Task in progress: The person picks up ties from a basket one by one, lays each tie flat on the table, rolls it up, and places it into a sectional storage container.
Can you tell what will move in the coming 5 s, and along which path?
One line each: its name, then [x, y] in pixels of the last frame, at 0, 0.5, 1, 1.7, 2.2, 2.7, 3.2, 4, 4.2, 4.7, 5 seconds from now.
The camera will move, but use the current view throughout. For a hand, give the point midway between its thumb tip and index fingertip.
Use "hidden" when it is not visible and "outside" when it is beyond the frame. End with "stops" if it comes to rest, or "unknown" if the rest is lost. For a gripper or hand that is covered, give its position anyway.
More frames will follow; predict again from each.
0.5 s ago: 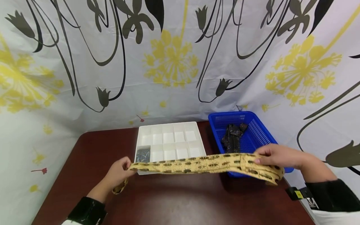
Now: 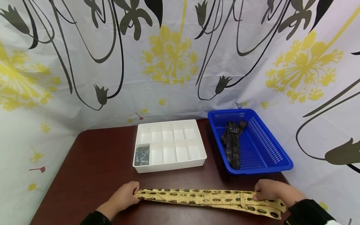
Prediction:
yellow insect-print tie: [211, 198] [201, 191] [198, 191] [199, 190] [200, 188] [202, 187] [203, 187] [212, 186] [213, 186] stops
left hand: [136, 199] [135, 204] [137, 202] [137, 201] [142, 198] [145, 196] [137, 190] [115, 194] stops
right hand: [260, 197] [248, 188] [256, 194] [254, 193] [257, 184] [244, 184] [236, 185] [179, 193] [179, 193] [149, 196] [138, 200]

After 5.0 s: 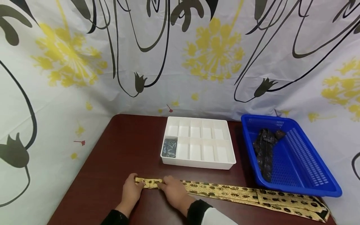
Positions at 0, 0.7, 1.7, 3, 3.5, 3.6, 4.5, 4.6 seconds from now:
yellow insect-print tie: [240, 194] [245, 195] [246, 196] [249, 197] stops
left hand: [142, 180] [152, 182] [153, 185] [167, 184] [171, 188] [170, 187] [169, 184] [171, 184]
right hand: [161, 189] [157, 183] [159, 184] [166, 186] [172, 184] [173, 185] stops

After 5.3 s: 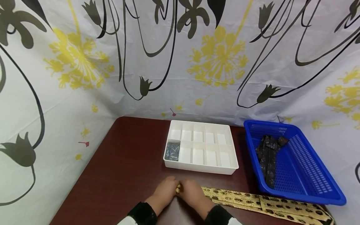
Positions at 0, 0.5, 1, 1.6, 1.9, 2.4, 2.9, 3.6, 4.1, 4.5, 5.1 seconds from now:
left hand: [177, 190] [179, 191] [181, 192] [180, 191] [183, 192] [186, 189] [185, 190] [184, 192] [186, 192] [186, 194] [187, 190]
right hand: [180, 193] [180, 191] [183, 191] [182, 191] [183, 193] [184, 190] [187, 189] stops

